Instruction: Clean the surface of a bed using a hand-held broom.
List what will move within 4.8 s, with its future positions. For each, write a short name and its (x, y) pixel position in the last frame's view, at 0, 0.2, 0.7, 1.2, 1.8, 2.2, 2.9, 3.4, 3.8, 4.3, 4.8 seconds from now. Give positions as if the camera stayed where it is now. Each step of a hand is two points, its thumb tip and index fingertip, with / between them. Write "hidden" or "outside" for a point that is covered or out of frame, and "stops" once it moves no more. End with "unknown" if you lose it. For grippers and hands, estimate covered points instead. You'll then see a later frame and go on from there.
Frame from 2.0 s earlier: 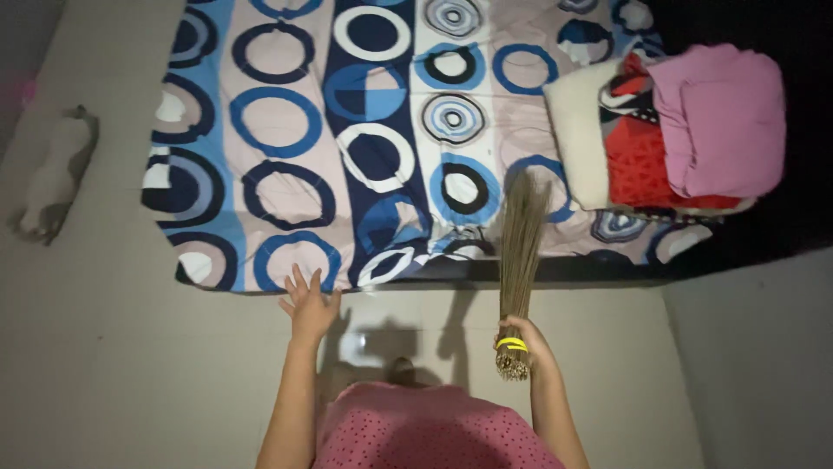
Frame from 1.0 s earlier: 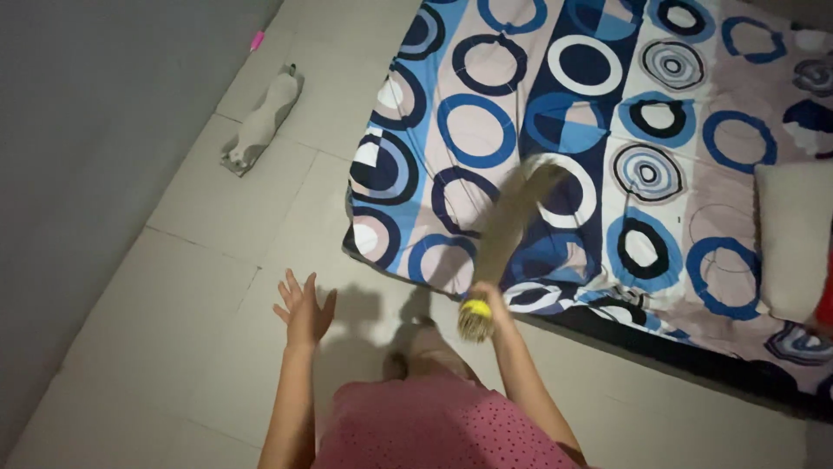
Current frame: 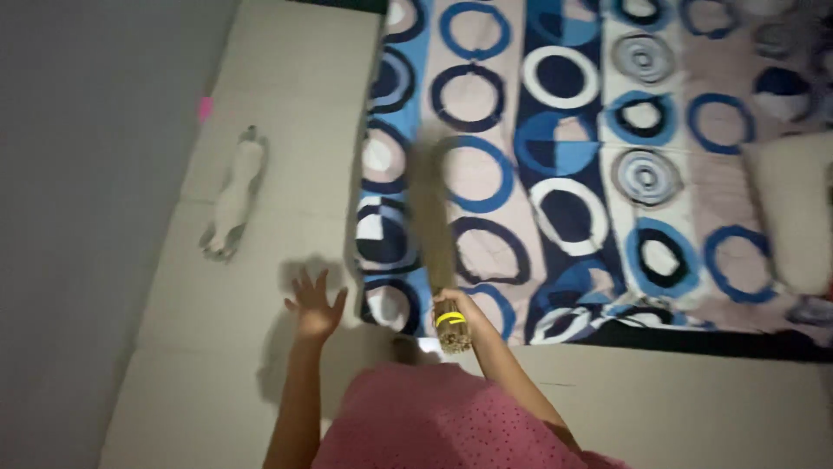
stick broom with yellow band: (436, 241) (429, 215) (409, 225) (362, 158) (411, 107) (444, 93) (479, 83) (443, 99) (439, 106) (439, 105) (452, 110)
left hand: (345, 291)/(322, 269) (332, 273)/(314, 248) (303, 227)/(294, 201) (291, 183)/(289, 168) (390, 159)/(392, 152) (388, 152)/(390, 133) (423, 121)/(428, 113) (413, 92)/(427, 84) (407, 94)/(422, 86) (401, 89)/(418, 80) (416, 96)/(431, 91)
right hand: (440, 293)/(433, 300) (437, 280)/(431, 284) (385, 256)/(379, 261) (332, 213)/(342, 206) (338, 184)/(369, 176) (452, 166)/(468, 169) (524, 105)/(531, 112) (501, 136)/(504, 145) (516, 157)/(513, 166) (532, 164)/(531, 174) (510, 171)/(523, 184)

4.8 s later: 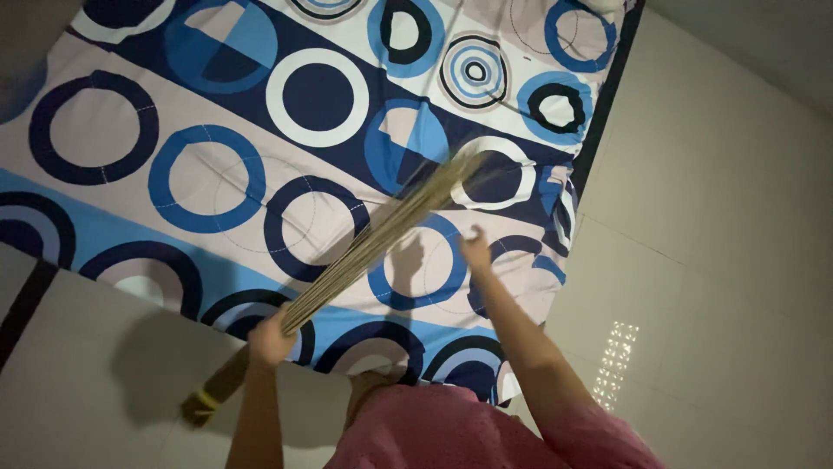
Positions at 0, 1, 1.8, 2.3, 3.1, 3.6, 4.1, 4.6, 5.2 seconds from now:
stick broom with yellow band: (338, 278) (400, 208) (323, 203) (288, 191) (303, 187) (310, 190) (385, 168) (446, 189) (473, 217)
left hand: (297, 330)/(292, 298) (407, 238)/(399, 234) (378, 243)/(365, 234) (349, 244)/(328, 242) (363, 245)/(357, 243) (366, 233)/(359, 228) (403, 218)/(372, 184) (438, 319)/(420, 297) (407, 355)/(430, 334)
right hand: (456, 234)/(473, 224) (431, 323)/(435, 289) (442, 322)/(440, 292) (374, 149)/(369, 92) (383, 202)/(386, 174) (408, 312)/(418, 256) (409, 258)/(414, 228) (433, 238)/(432, 216) (462, 269)/(476, 235)

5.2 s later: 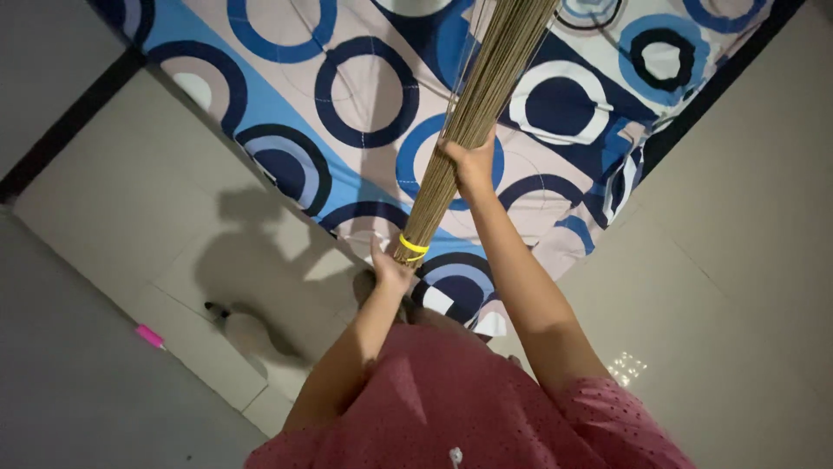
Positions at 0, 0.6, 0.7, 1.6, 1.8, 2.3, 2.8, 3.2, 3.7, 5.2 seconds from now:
stick broom with yellow band: (479, 104) (457, 109) (453, 103) (413, 125) (402, 129) (407, 97) (424, 108) (424, 108) (414, 107) (410, 126)
single thin broom bristle: hidden hidden hidden (479, 216) (470, 216) (564, 117) (488, 111) (452, 128) hidden hidden
left hand: (373, 232)/(404, 226) (379, 217)/(409, 214) (375, 213)/(403, 213) (391, 255)/(395, 256) (378, 257)/(382, 257) (382, 197)/(408, 228) (402, 197)/(424, 211) (405, 202)/(423, 217) (402, 202)/(420, 215) (394, 213)/(411, 230)
right hand: (442, 142)/(470, 113) (414, 166)/(425, 149) (410, 171)/(425, 153) (432, 259)/(430, 269) (423, 258)/(428, 260) (486, 170)/(486, 166) (433, 175)/(435, 175) (421, 192)/(423, 194) (413, 205)/(416, 205) (410, 191)/(424, 190)

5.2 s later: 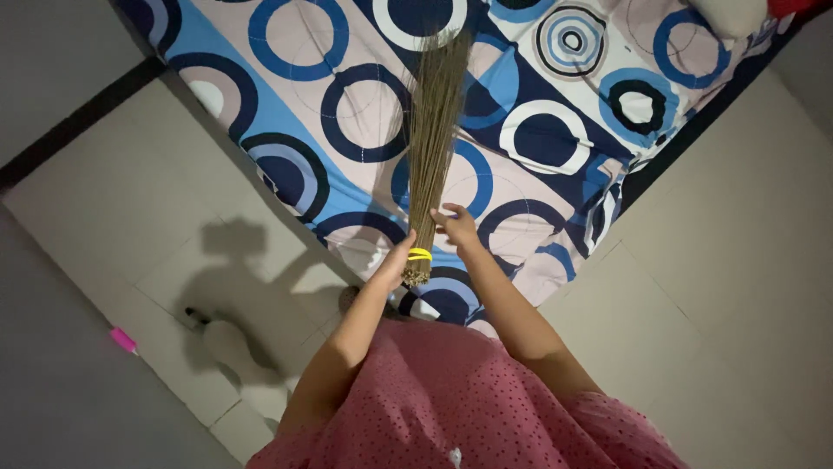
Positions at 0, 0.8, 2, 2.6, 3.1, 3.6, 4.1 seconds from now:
stick broom with yellow band: (432, 150) (556, 201) (499, 113) (496, 97) (521, 90) (503, 149) (301, 71)
left hand: (413, 229)/(427, 245) (347, 266)/(330, 245) (369, 236)/(405, 223) (364, 220)/(394, 197) (372, 206)/(404, 187) (340, 208)/(311, 192) (264, 177)/(237, 168)
right hand: (430, 210)/(441, 209) (501, 265)/(530, 240) (407, 218)/(474, 167) (402, 213)/(405, 198) (412, 210)/(427, 193) (488, 211)/(480, 216) (333, 161)/(328, 161)

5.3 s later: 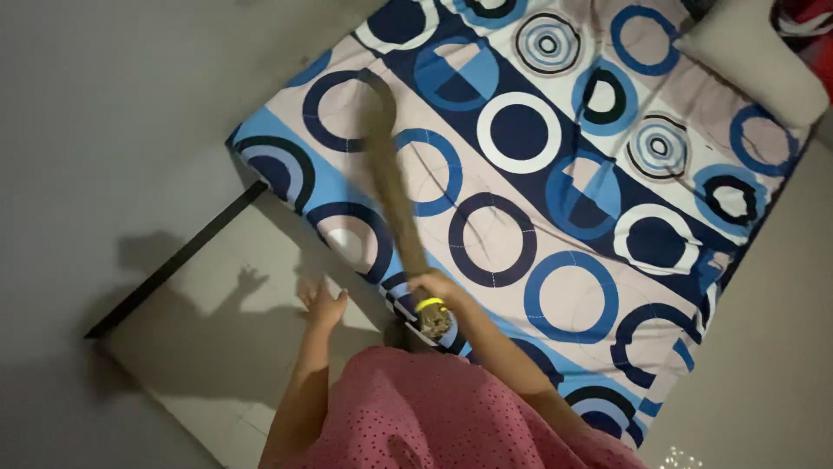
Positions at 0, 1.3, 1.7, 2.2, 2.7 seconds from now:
stick broom with yellow band: (397, 208) (773, 423) (476, 313) (398, 278) (596, 340)
left hand: (349, 289)/(321, 275) (451, 336)/(428, 306) (383, 343)/(356, 319) (347, 299)/(322, 284) (420, 276)/(403, 255)
right hand: (410, 285)/(406, 287) (681, 453)/(667, 452) (467, 383)/(465, 382) (435, 363)/(428, 363) (565, 398)/(552, 396)

